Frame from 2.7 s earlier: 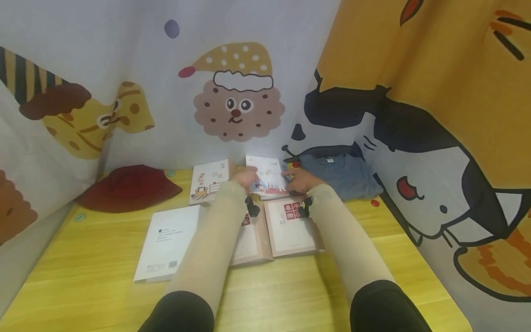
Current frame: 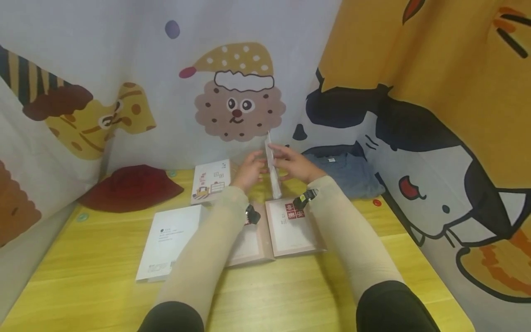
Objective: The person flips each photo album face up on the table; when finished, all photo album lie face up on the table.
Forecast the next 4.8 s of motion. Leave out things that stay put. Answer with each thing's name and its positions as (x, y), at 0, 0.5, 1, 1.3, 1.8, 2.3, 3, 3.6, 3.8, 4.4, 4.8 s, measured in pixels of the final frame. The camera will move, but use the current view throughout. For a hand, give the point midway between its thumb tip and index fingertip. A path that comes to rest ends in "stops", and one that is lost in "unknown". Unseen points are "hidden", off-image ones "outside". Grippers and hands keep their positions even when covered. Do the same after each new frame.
white photo album with blue illustration: (272, 167) (277, 169) (279, 171) (278, 173) (277, 176) (274, 178) stops
left hand: (264, 156) (274, 171) (274, 176) (270, 177) (262, 175) (258, 179) (255, 181) (253, 168) (244, 164) (197, 165) (186, 171)
right hand: (271, 153) (274, 163) (285, 170) (287, 170) (288, 174) (288, 176) (288, 180) (280, 171) (276, 170) (262, 169) (251, 172)

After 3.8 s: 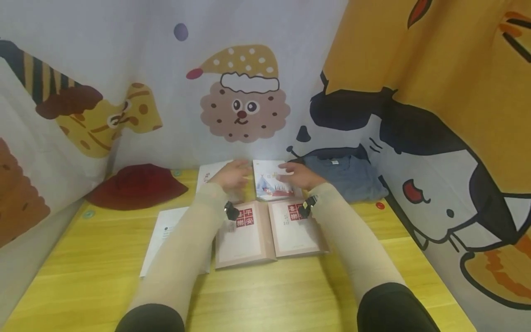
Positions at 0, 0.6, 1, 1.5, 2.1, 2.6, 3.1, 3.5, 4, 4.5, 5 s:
left hand: (248, 165) (202, 165) (191, 171) (191, 178) (198, 182) (201, 182) (201, 183) (204, 181) (203, 180) (203, 181) (206, 177)
right hand: (279, 171) (266, 170) (255, 173) (243, 175) (231, 181) stops

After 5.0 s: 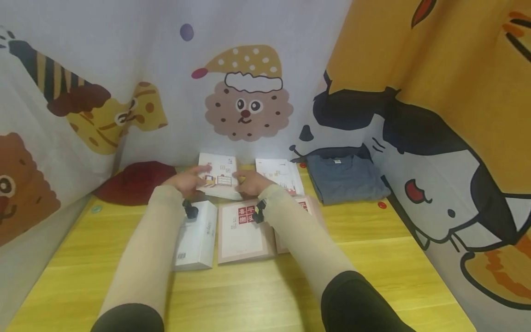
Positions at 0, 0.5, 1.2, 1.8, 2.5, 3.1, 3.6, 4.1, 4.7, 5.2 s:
white photo album with orange cartoon: (218, 175) (217, 173) (222, 171) (231, 173) (232, 176) (226, 179) stops
left hand: (210, 175) (208, 168) (210, 153) (222, 175) (216, 182) (208, 182) (206, 181) (206, 179) (202, 175) (184, 185)
right hand: (234, 181) (227, 180) (224, 159) (228, 155) (236, 171) (235, 178) (237, 181) (235, 180) (226, 187) (214, 207)

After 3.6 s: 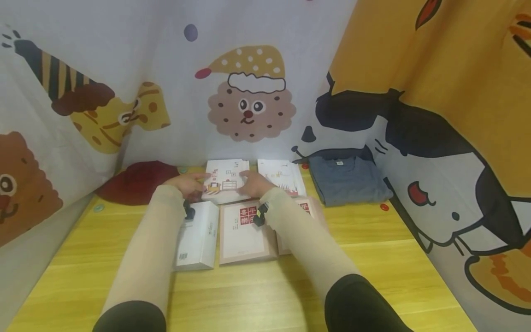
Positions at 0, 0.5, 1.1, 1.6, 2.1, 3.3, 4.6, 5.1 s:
white photo album with black text: (189, 235) (189, 235) (189, 235) (189, 235) (189, 235) (182, 237) (176, 228) (183, 225)
left hand: (208, 181) (208, 179) (204, 175) (186, 185) (167, 199) (167, 227) (163, 212) (168, 204)
right hand: (239, 181) (237, 181) (228, 187) (216, 207) (202, 225) (199, 233) (197, 229) (185, 225)

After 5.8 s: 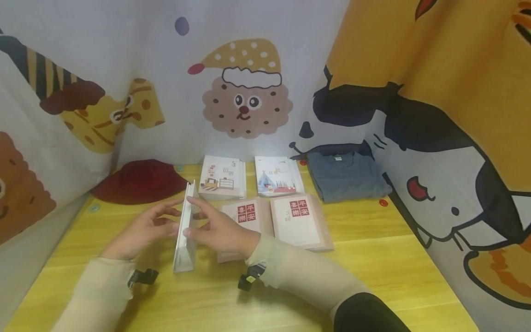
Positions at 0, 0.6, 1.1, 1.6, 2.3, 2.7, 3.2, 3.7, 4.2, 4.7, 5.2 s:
left hand: (182, 214) (178, 229) (177, 228) (169, 227) (164, 228) (163, 227) (163, 223) (168, 214) (204, 213) (225, 222) (225, 220)
right hand: (185, 214) (190, 221) (188, 226) (192, 231) (198, 237) (196, 239) (195, 239) (208, 225) (239, 212) (255, 217) (256, 217)

